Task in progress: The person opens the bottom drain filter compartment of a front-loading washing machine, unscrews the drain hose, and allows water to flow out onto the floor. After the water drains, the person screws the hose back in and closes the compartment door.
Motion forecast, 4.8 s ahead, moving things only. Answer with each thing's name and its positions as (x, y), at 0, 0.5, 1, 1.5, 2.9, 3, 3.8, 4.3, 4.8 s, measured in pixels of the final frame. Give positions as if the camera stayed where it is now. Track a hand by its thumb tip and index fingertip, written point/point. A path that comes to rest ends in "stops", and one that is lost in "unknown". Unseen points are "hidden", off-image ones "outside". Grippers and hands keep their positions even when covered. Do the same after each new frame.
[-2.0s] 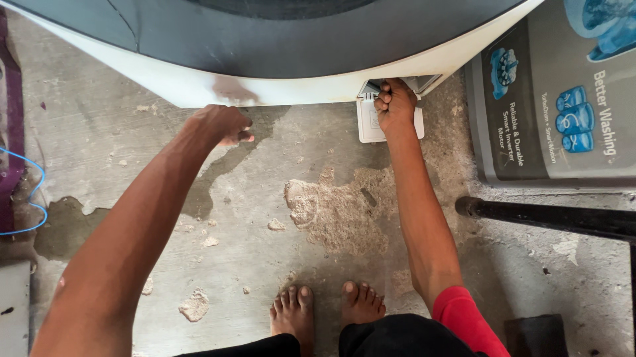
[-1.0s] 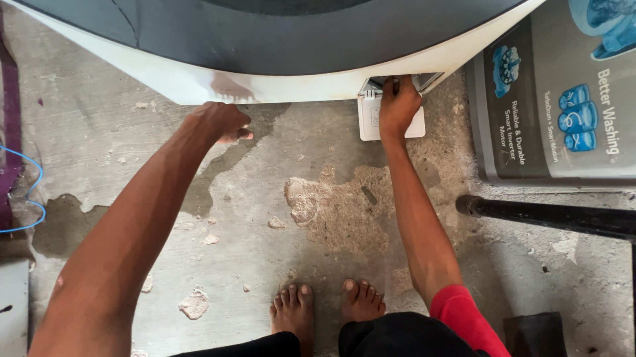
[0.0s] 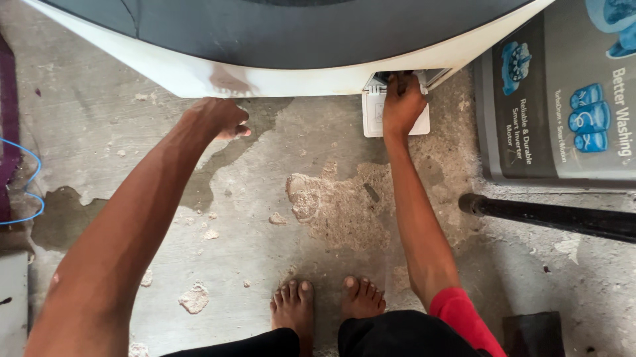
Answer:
black round drain filter plug: (399, 78) (404, 86) (420, 120) (421, 145) (426, 193) stops
right hand: (395, 64)/(398, 68) (396, 96)/(398, 99) (418, 133)/(418, 136) (434, 148)/(441, 142) (437, 187)/(437, 181) (438, 189)/(438, 185) (443, 192)/(441, 193) (433, 188)/(432, 185) (442, 189)/(441, 191)

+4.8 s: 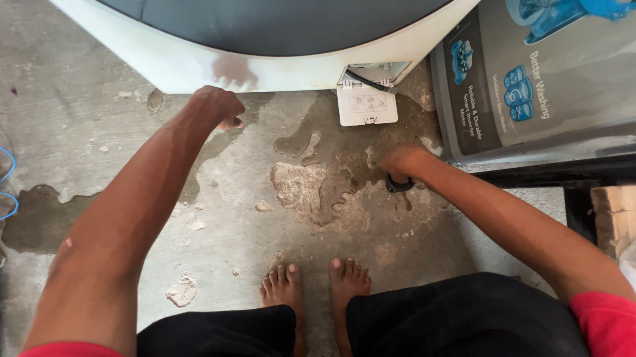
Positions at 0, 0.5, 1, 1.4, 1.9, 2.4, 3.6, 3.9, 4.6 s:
left hand: (242, 128)/(237, 119) (241, 126)/(234, 120) (241, 124)/(234, 117) (241, 129)/(235, 121) (254, 165)/(280, 148) (255, 159)/(278, 135) (248, 149)/(245, 137) (248, 149)/(245, 136) (247, 157)/(259, 132)

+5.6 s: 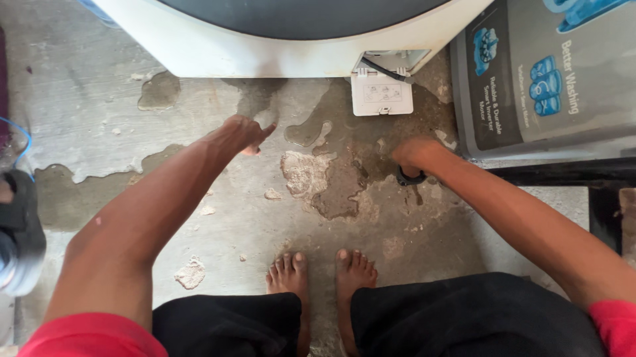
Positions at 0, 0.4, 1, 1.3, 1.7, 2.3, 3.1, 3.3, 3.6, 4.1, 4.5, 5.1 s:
black round drain filter plug: (410, 176) (411, 175) (411, 175) (411, 175) (411, 174) (411, 174) (411, 173) (411, 174) (410, 173) (410, 175) (410, 174) (403, 107)
left hand: (258, 153)/(272, 125) (258, 149)/(275, 125) (261, 146)/(276, 124) (262, 147)/(275, 125) (261, 146)/(275, 125) (260, 142)/(257, 135) (260, 141)/(250, 133) (260, 141)/(249, 133) (259, 140)/(253, 132) (259, 141)/(258, 133) (259, 140)/(259, 131) (245, 131)/(246, 126)
right hand: (415, 166)/(417, 165) (421, 166)/(418, 165) (426, 166)/(423, 164) (427, 167)/(422, 165) (425, 165)/(419, 163) (416, 160)/(414, 160) (415, 160)/(415, 158) (414, 160)/(414, 158) (417, 158)/(416, 158) (414, 161)/(411, 162) (413, 162)/(411, 161) (410, 119)/(404, 120)

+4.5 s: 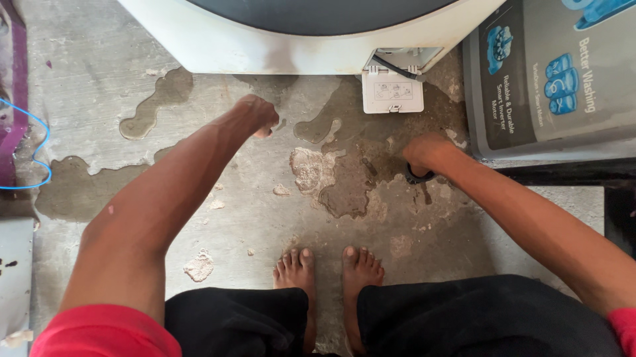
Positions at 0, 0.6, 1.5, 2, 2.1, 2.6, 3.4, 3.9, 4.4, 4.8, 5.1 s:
black round drain filter plug: (418, 175) (413, 106) (406, 66) (394, 59) stops
left hand: (268, 137)/(269, 128) (255, 128)/(255, 123) (260, 127)/(255, 123) (259, 128)/(252, 124) (262, 127)/(257, 124) (265, 131)/(262, 128) (276, 124)/(281, 126) (277, 126)/(276, 127) (279, 126)/(287, 127) stops
right hand: (422, 162)/(419, 161) (419, 117)/(414, 119) (401, 62)/(399, 69) (389, 52)/(387, 58) (390, 49)/(388, 54) (393, 33)/(390, 39) (389, 43)/(400, 41) (404, 39)/(397, 41) (412, 43)/(397, 45) (394, 35)/(394, 39) (406, 40)/(392, 47)

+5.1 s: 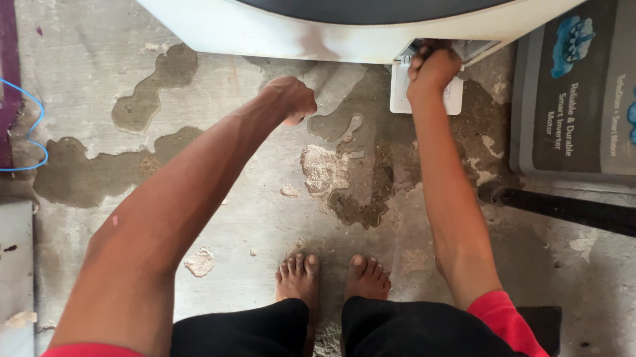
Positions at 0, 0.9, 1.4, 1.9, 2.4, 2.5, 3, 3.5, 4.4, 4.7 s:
thin black rubber drain hose: hidden hidden hidden hidden hidden hidden hidden hidden (425, 53) (438, 61)
left hand: (291, 115)/(299, 115) (291, 113)/(296, 114) (289, 115)/(297, 116) (298, 117)/(306, 118) (299, 117)/(311, 118) (300, 117)/(312, 116) (300, 111)/(314, 110) (301, 112)/(316, 111) (297, 110)/(312, 108) (288, 106)/(299, 105)
right hand: (450, 24)/(431, 32) (455, 26)/(442, 34) (425, 30)/(448, 24) (426, 27)/(434, 40) (449, 18)/(435, 30) (452, 24)/(436, 36) (428, 26)/(434, 31) (439, 19)/(430, 34) (458, 32)/(444, 42) (473, 60)/(475, 66)

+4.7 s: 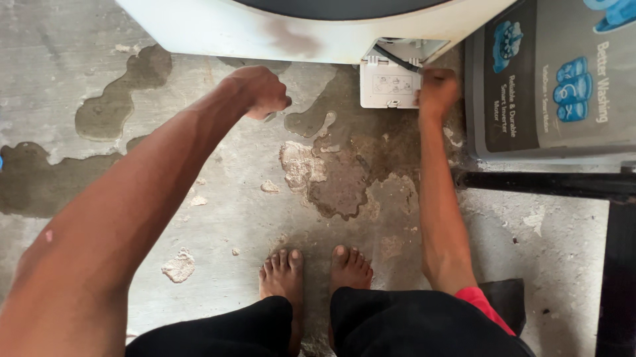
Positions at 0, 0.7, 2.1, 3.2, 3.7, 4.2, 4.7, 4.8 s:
thin black rubber drain hose: (397, 61) (398, 48) (394, 48) (397, 49) stops
left hand: (262, 105)/(274, 104) (257, 111)/(275, 106) (259, 120)/(283, 113) (267, 124)/(285, 123) (268, 136)/(283, 131) (282, 131)/(287, 131) stops
right hand: (427, 60)/(429, 66) (427, 41)/(431, 41) (417, 35)/(410, 45) (421, 43)/(431, 44) (422, 50)/(437, 41) (424, 69)/(436, 57) (424, 62)/(427, 58) (424, 60)/(426, 56)

